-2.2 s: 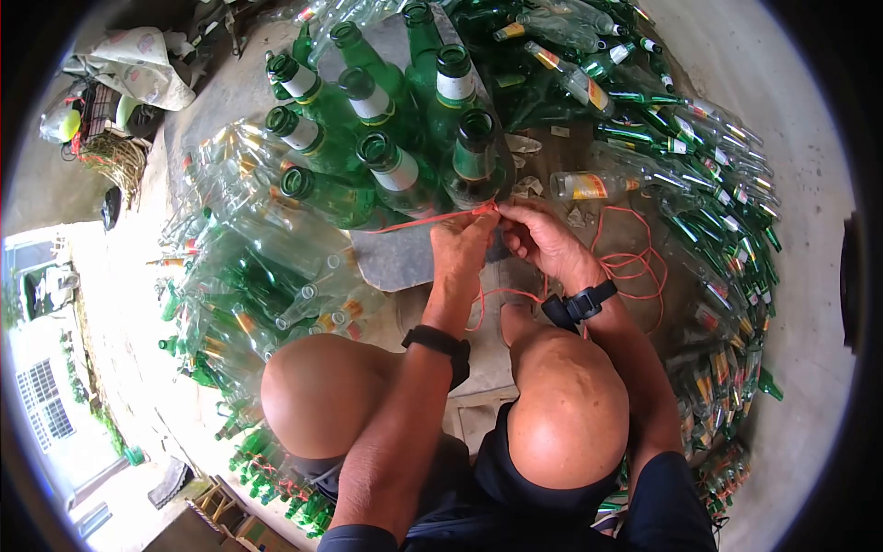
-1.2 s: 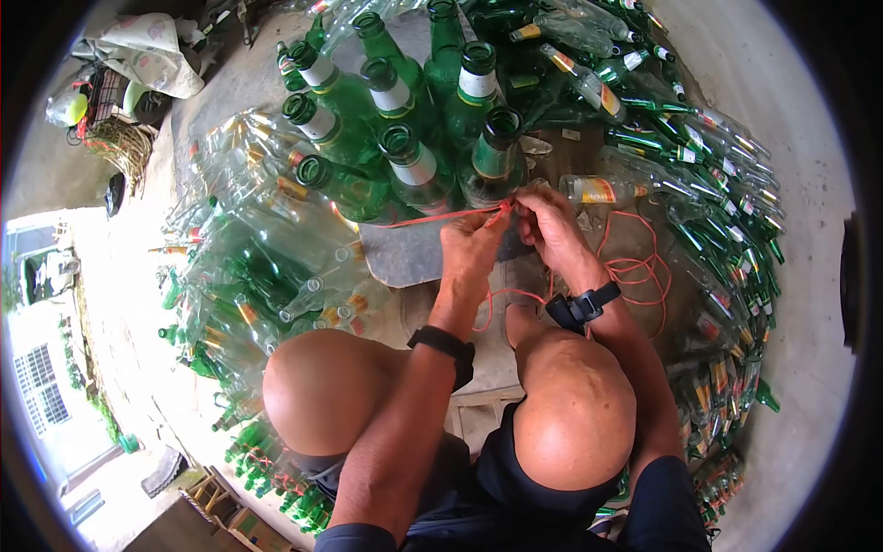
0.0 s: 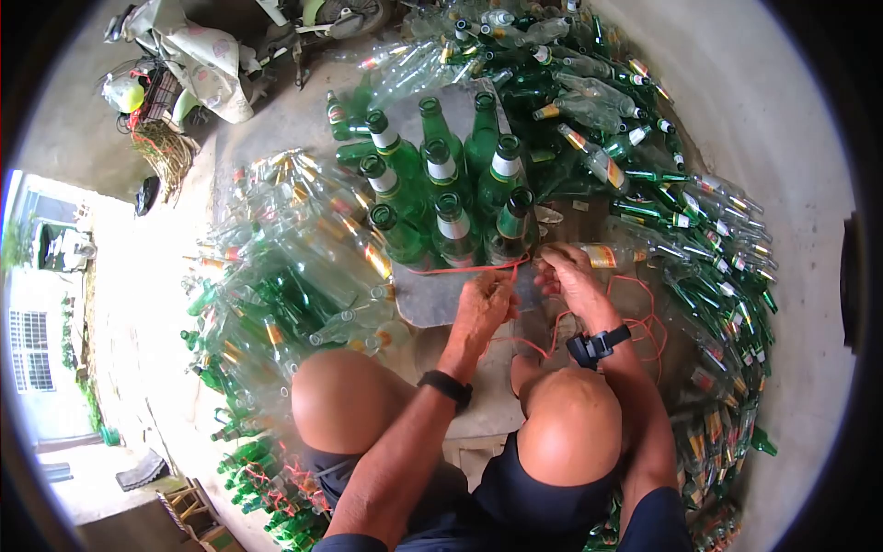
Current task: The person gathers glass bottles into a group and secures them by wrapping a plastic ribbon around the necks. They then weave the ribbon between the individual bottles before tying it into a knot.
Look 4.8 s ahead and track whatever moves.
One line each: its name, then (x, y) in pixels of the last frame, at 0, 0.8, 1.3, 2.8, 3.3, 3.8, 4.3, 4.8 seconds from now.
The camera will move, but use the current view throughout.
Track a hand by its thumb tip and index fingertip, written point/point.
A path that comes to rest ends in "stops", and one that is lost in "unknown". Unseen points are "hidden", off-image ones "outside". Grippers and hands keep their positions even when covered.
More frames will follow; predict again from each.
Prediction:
red plastic ribbon: (508, 266) (392, 257) stops
left hand: (511, 278)/(516, 281) (456, 230)/(438, 183) (467, 225)/(451, 205) (485, 259)/(459, 239) (485, 266)/(463, 248) stops
right hand: (544, 248)/(539, 254) (632, 212)/(614, 207) (478, 83)/(481, 86) (432, 125)/(441, 106) (433, 111)/(440, 92) (435, 108)/(439, 82) (430, 100)/(436, 74) (446, 171)/(443, 151)

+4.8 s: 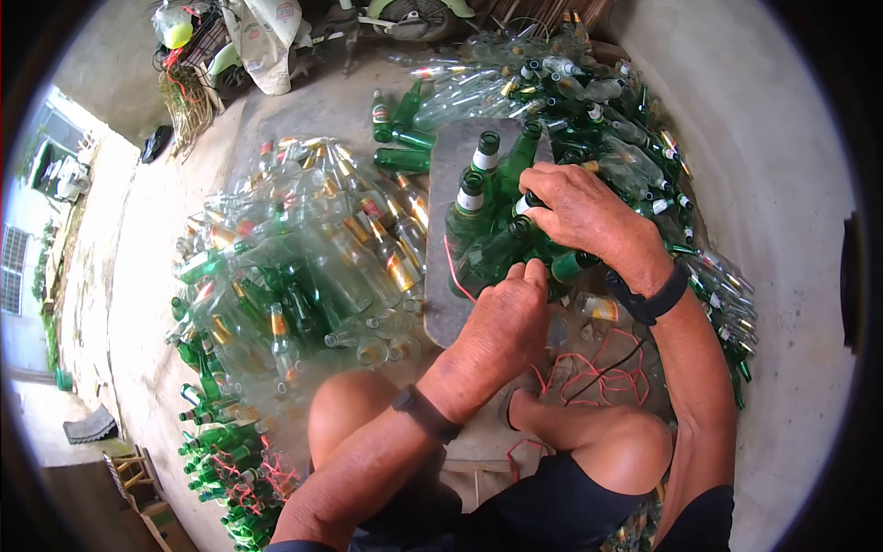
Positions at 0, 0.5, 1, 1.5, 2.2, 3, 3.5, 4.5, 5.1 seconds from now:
left hand: (547, 308)/(535, 283) (542, 301)/(530, 272) (541, 297)/(529, 271) (536, 294)/(526, 271) (538, 294)/(534, 267) (538, 290)/(523, 261) (535, 288)/(525, 255) stops
right hand: (533, 211)/(534, 191) (534, 232)/(538, 214) (538, 233)/(530, 209) (536, 229)/(529, 210) (535, 233)/(531, 215) (578, 250)/(585, 229) (656, 349)/(658, 351) (712, 367)/(709, 366) (691, 395)/(690, 394)

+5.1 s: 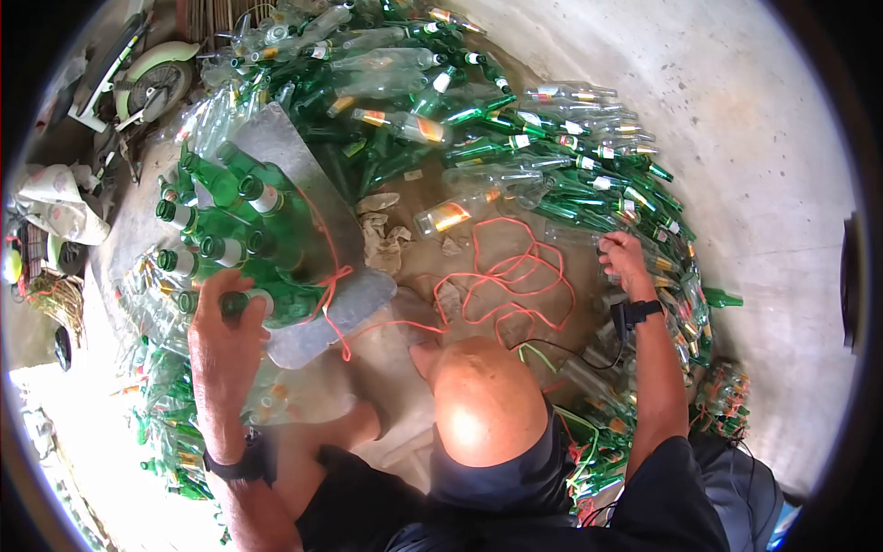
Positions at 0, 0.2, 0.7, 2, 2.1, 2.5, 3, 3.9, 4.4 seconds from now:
green glass bottle: (579, 217) (579, 217) (579, 217) (574, 228) (574, 233) (580, 241) (591, 255) (576, 250) (153, 109)
right hand: (601, 240)/(601, 238) (604, 245)/(611, 242) (602, 227)/(613, 226) (614, 222)/(614, 236) (614, 226)/(615, 240) (619, 235)/(618, 248) (630, 253)/(629, 263) (683, 220)/(675, 217) unknown

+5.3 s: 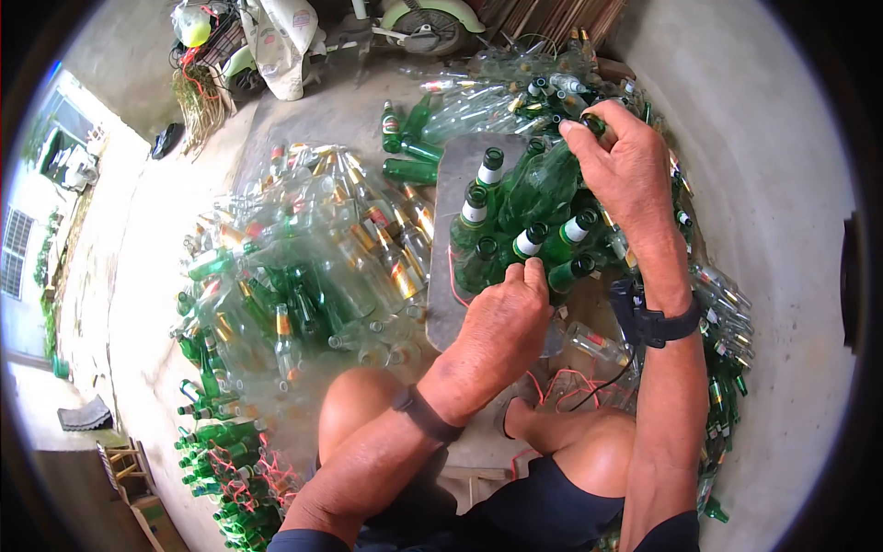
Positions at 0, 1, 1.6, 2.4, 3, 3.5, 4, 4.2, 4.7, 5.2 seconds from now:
green glass bottle: (549, 179) (520, 205) hidden hidden hidden hidden (521, 207) (534, 199) (541, 213) hidden
left hand: (542, 312)/(530, 262) (543, 311)/(532, 269) (536, 317)/(534, 299) (580, 322)/(562, 279) (582, 317)/(561, 275) (548, 322)/(544, 290) (532, 310)/(532, 269) (534, 311)/(531, 268) (521, 302)/(522, 262) (611, 408)/(611, 359)
right hand: (569, 125)/(588, 132) (526, 186)/(542, 174) (525, 183)/(536, 172) (533, 171)/(539, 165) (525, 179)/(539, 170) (519, 185)/(535, 179) (520, 188)/(543, 182) (541, 179)/(558, 175) (649, 293)/(652, 281) (591, 465)/(609, 448)

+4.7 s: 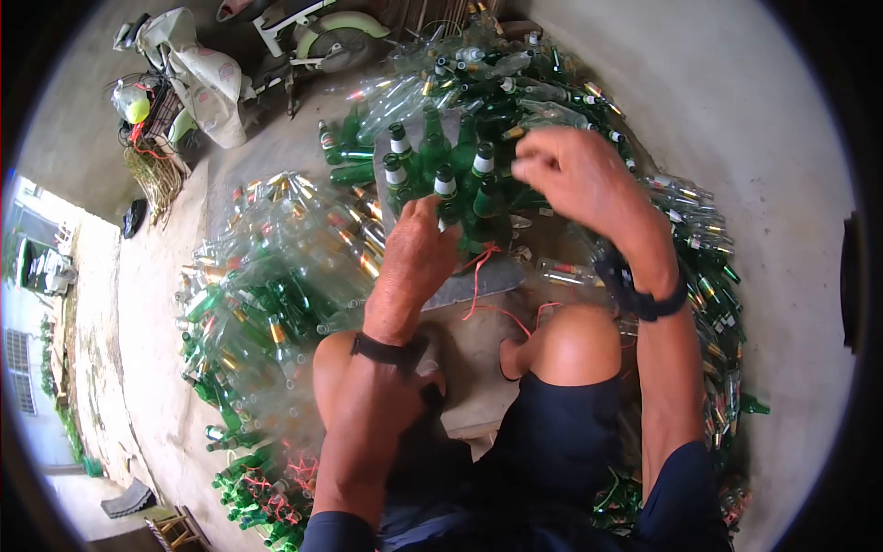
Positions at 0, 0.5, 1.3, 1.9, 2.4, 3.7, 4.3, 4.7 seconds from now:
light green plastic ribbon: hidden hidden hidden (594, 418) (594, 418) (606, 429) (635, 470) (621, 506)
left hand: (445, 228)/(436, 197) (511, 258)/(503, 225) outside/(750, 484) (435, 377)/(467, 312) (418, 357)/(416, 303) (423, 355)/(416, 314) (416, 356)/(411, 313) (424, 358)/(417, 312)
right hand: (526, 171)/(530, 163) (559, 351)/(568, 328) (585, 381)/(595, 355) (650, 416)/(651, 412) (605, 460)/(615, 455) (596, 461)/(594, 460) (602, 511)/(603, 516) outside

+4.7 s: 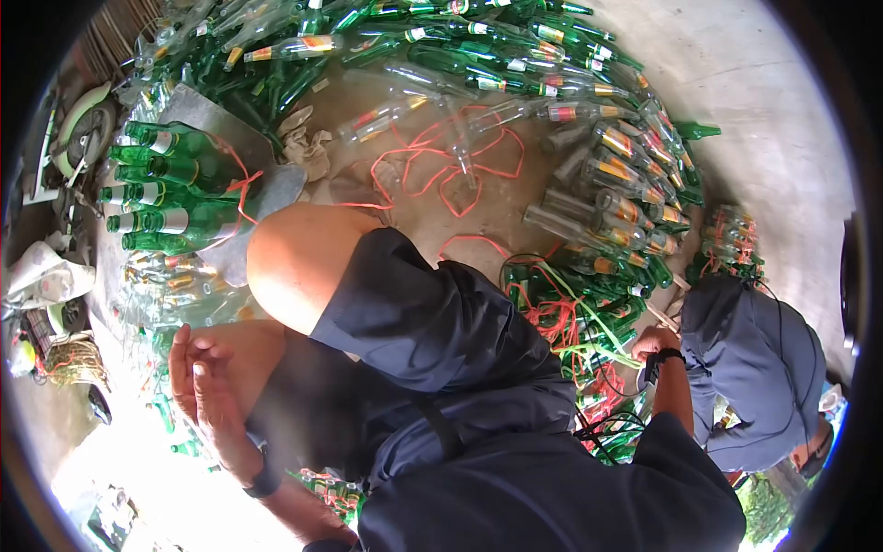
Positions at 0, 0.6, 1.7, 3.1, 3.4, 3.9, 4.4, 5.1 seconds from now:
light green plastic ribbon: (593, 324) (602, 336) (595, 305) stops
red plastic ribbon: (472, 237) (472, 237) (448, 231) (465, 175) (495, 182) (522, 281) (531, 286) (335, 179)
left hand: (196, 368)/(182, 327) (196, 365)/(183, 328) (191, 370)/(178, 347) (188, 369)/(173, 349) (192, 369)/(181, 347) (192, 369)/(181, 343) (191, 370)/(179, 343) (213, 260)/(213, 244)
right hand: (637, 358)/(643, 358) (629, 331)/(632, 327) (485, 239)/(486, 232) (510, 175)/(505, 179) (536, 160)/(529, 156) (514, 331)/(518, 336) (544, 339)/(541, 336) (443, 139)/(431, 132)

